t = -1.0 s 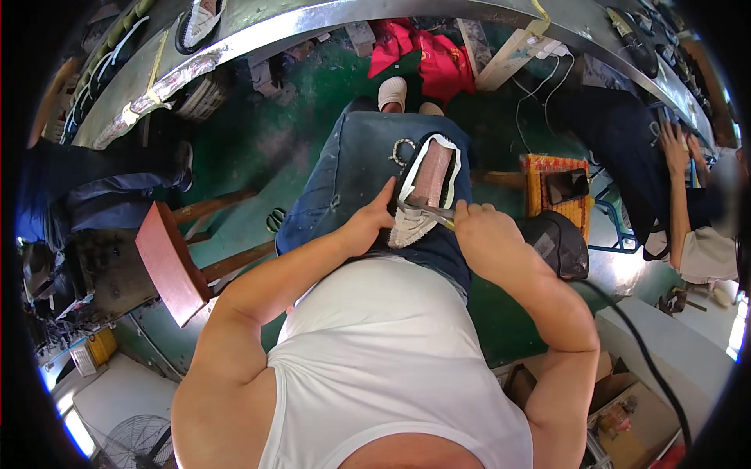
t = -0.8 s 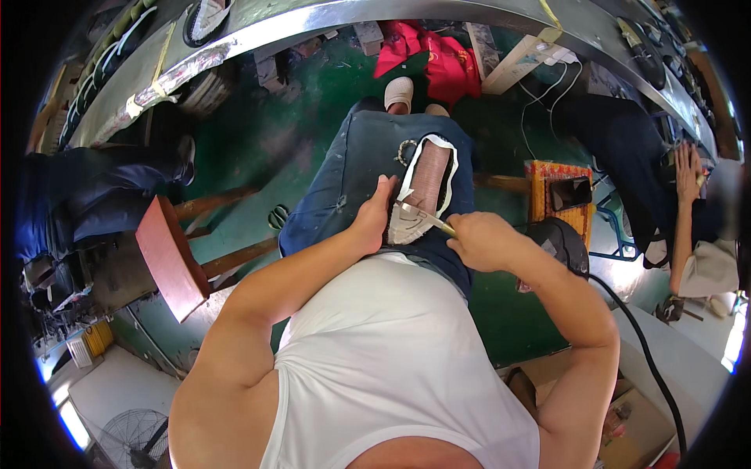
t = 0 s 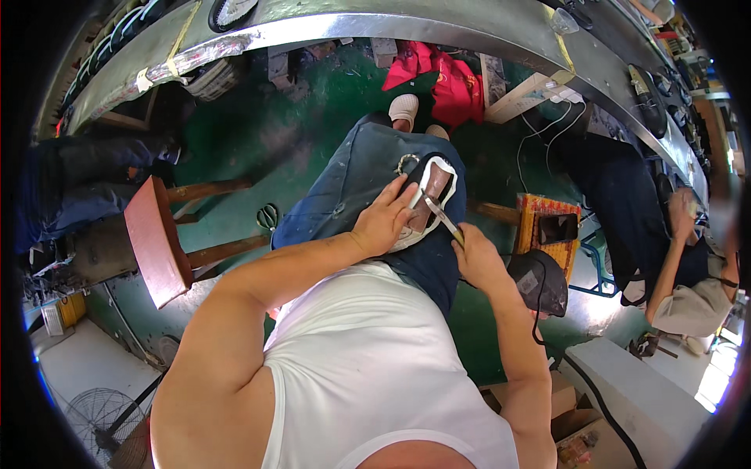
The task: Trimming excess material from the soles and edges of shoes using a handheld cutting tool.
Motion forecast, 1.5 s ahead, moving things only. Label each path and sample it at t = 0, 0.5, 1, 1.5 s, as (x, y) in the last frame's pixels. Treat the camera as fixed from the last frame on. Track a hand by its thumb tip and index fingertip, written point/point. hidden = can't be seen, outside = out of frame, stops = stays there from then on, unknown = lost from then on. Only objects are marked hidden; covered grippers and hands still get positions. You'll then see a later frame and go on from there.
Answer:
metal hand tool with yellow handle: (448, 224) (444, 194) (439, 222) (471, 236)
left hand: (406, 209)/(411, 183) (414, 220)/(429, 188) (405, 252)/(395, 193) (459, 189)/(447, 148)
right hand: (458, 242)/(460, 228) (454, 209)/(459, 207) (445, 236)/(449, 241) (458, 255)/(455, 255)

